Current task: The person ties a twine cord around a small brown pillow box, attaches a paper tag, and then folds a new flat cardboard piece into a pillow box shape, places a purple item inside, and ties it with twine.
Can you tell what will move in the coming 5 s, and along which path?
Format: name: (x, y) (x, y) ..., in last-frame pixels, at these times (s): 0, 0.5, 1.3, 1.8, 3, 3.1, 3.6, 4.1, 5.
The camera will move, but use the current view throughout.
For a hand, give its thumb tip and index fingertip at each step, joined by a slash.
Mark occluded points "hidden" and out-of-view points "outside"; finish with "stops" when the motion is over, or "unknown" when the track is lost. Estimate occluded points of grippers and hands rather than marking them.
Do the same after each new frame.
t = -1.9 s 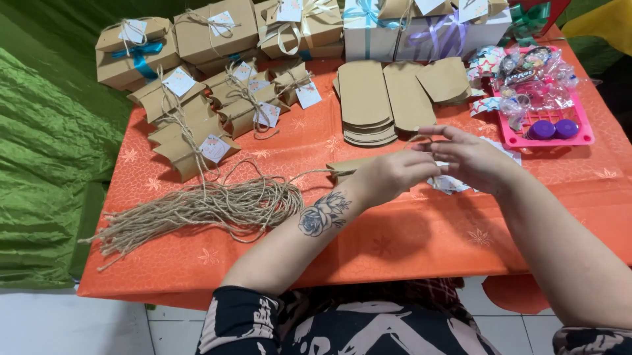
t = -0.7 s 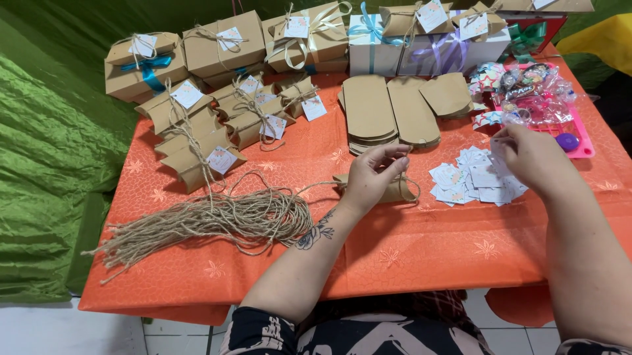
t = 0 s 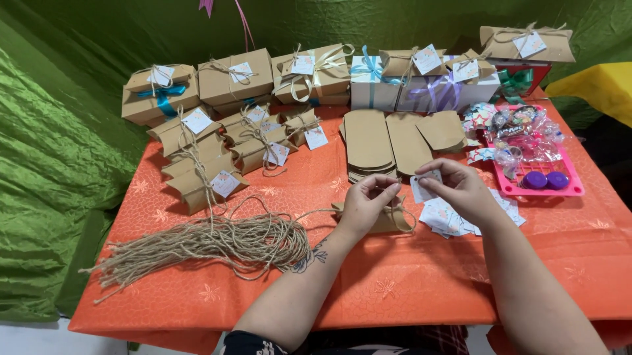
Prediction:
twine cord: (397, 208) (398, 212) (401, 213) (400, 213) (399, 210) (398, 210) (403, 208) (412, 191) (426, 203)
white paper tag: (425, 186) (410, 188) (411, 187) (409, 187) (416, 196) (412, 196) (407, 207) (418, 205) (409, 213)
left hand: (399, 186)/(399, 181) (399, 193)/(400, 188) (400, 193)/(399, 190) (399, 191)/(399, 187) (400, 193)/(401, 185) (400, 193)/(401, 185) (402, 195)/(407, 188) (400, 201)/(401, 199) (390, 206)/(390, 207)
right hand: (420, 183)/(416, 173) (424, 186)/(425, 180) (478, 192)/(464, 194) (426, 186)/(432, 172) (409, 192)/(407, 181) (408, 192)/(407, 181) (405, 195)/(404, 190) (446, 171)/(444, 172) (522, 164)/(518, 166)

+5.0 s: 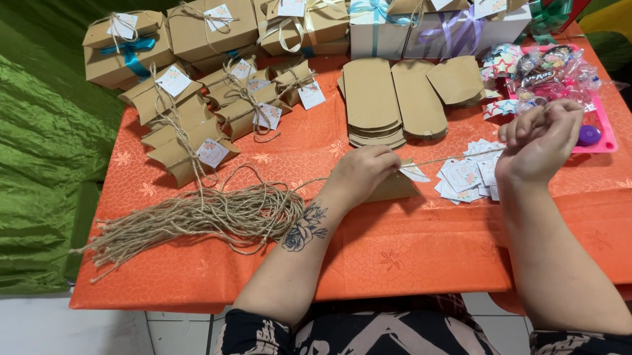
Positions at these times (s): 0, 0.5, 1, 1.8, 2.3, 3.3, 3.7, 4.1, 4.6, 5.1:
brown pillow box: (383, 187) (370, 181) (368, 182) (367, 181) (370, 180) (364, 184) (360, 189) (351, 198) stops
twine cord: (434, 162) (371, 176) (368, 173) (369, 173) (372, 173) (375, 171) (367, 176) (374, 165) (365, 147) (370, 162)
white paper tag: (415, 174) (402, 179) (395, 167) (399, 176) (401, 179) (390, 177) (390, 184) (389, 188) (388, 185) (386, 183)
left hand: (394, 166)/(394, 167) (346, 164)/(346, 157) (335, 179)/(331, 174) (347, 164)/(344, 165) (348, 170)/(344, 169) (342, 174)/(353, 176) (345, 175)/(355, 176) (381, 159)/(382, 154) (370, 172)/(369, 166) (365, 178)/(372, 174)
right hand: (551, 111)/(546, 114) (424, 153)/(426, 151) (409, 181)/(410, 178) (408, 171)/(401, 156) (408, 171)/(399, 158) (404, 152)/(397, 155) (376, 162)/(373, 163) (375, 177)/(371, 178) (371, 158)/(372, 178) (375, 163)/(374, 152)

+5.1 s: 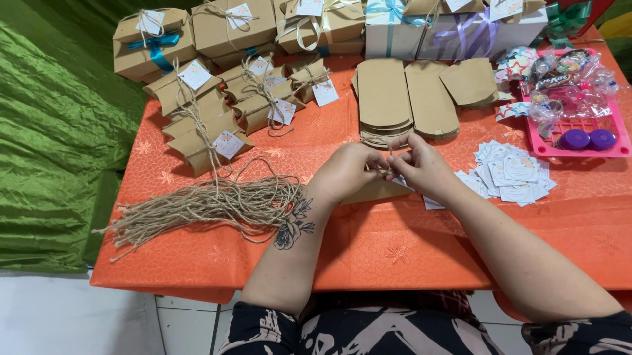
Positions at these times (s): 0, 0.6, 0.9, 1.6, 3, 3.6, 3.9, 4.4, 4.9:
brown pillow box: (377, 190) (377, 190) (377, 190) (377, 190) (377, 190) (377, 190) (377, 190) (377, 190) (352, 190)
twine cord: (385, 160) (387, 170) (383, 164) (379, 171) (376, 175) (375, 175) (375, 178) (373, 185) (374, 187)
white paper tag: (401, 181) (399, 180) (398, 176) (396, 169) (380, 170) stops
left hand: (380, 176)/(387, 171) (390, 178)/(390, 178) (381, 170)/(378, 172) (379, 176)/(381, 171) (356, 166)/(358, 164) (353, 166)/(355, 164) (353, 165)/(357, 163) (357, 165)/(359, 164) (349, 164)/(357, 150)
right hand: (390, 161)/(389, 150) (396, 159)/(389, 148) (392, 162)/(388, 158) (387, 173)/(388, 169) (397, 190)/(405, 188) (391, 193)/(402, 196) (394, 200)/(407, 210) (389, 215)/(403, 222) (397, 210)/(416, 219)

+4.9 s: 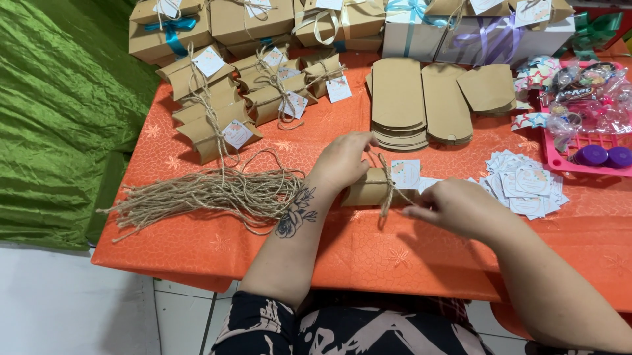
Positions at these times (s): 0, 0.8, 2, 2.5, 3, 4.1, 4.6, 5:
brown pillow box: (377, 188) (349, 135) (294, 115) (296, 120) (301, 114) stops
twine cord: (389, 187) (355, 136) (299, 105) (299, 117) (303, 100) stops
white paper tag: (405, 175) (368, 117) (312, 96) (309, 102) (317, 97) stops
foldable cardboard pillow box blank: (397, 92) (397, 92) (397, 92) (397, 92) (397, 92) (431, 102) (428, 130) (416, 150)
left hand: (365, 162)/(375, 149) (336, 164)/(337, 121) (295, 137)/(281, 95) (302, 122)/(291, 97) (382, 122)/(379, 100) (412, 141)/(406, 127) (430, 165)/(420, 130) (427, 180)/(421, 107)
right hand: (412, 212)/(430, 223) (447, 205)/(448, 184) (449, 203)/(446, 180) (450, 196)/(450, 175) (445, 160)/(455, 151) (432, 142)/(459, 104) (417, 173)/(439, 110) (406, 195)/(421, 125)

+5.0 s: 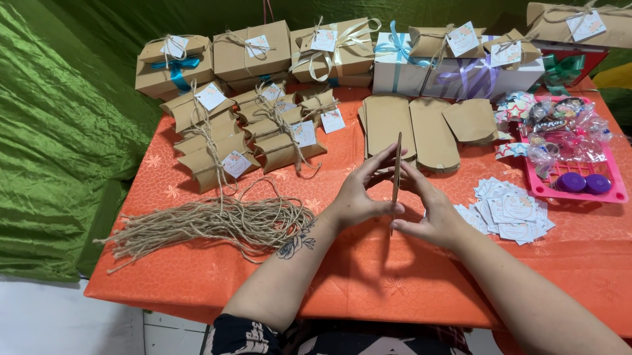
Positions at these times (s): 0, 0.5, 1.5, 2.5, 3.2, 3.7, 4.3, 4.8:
foldable cardboard pillow box blank: (396, 182) (395, 180) (390, 176) (400, 189) (399, 196) (390, 207) (392, 207) (403, 187)
left hand: (406, 211)/(398, 144) (403, 199)/(395, 152) (392, 198)/(377, 129) (407, 191)/(399, 151) (407, 200)/(408, 158) (380, 175)/(415, 175) (396, 184)/(419, 175) (415, 215)/(411, 162)
right hand: (389, 224)/(400, 159) (389, 214)/(399, 161) (386, 224)/(402, 157) (394, 209)/(422, 164) (388, 219)/(408, 172) (422, 192)/(426, 167) (421, 194)/(416, 188) (415, 204)/(413, 199)

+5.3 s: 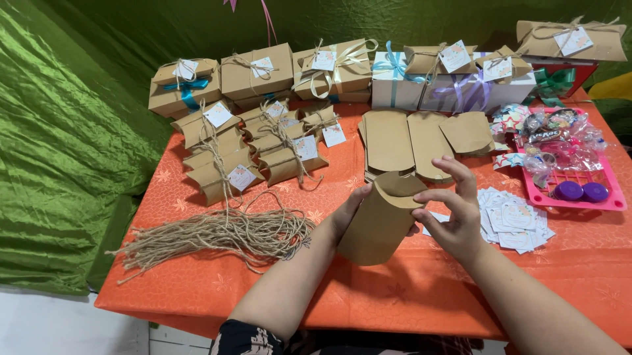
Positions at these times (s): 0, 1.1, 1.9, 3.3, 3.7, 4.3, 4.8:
foldable cardboard pillow box blank: (381, 218) (400, 202) (400, 202) (412, 195) (428, 215) (433, 223) (417, 195)
left hand: (384, 177)/(417, 195) (376, 168)/(420, 196) (400, 190)/(413, 172) (414, 206)/(415, 175) (406, 229)/(422, 182) (429, 255)/(432, 193) (424, 231)/(412, 167)
right hand: (414, 209)/(418, 197) (444, 174)/(436, 168) (399, 209)/(410, 177) (402, 216)/(419, 164) (429, 169)/(405, 183) (429, 193)/(423, 188) (551, 180)/(562, 170)

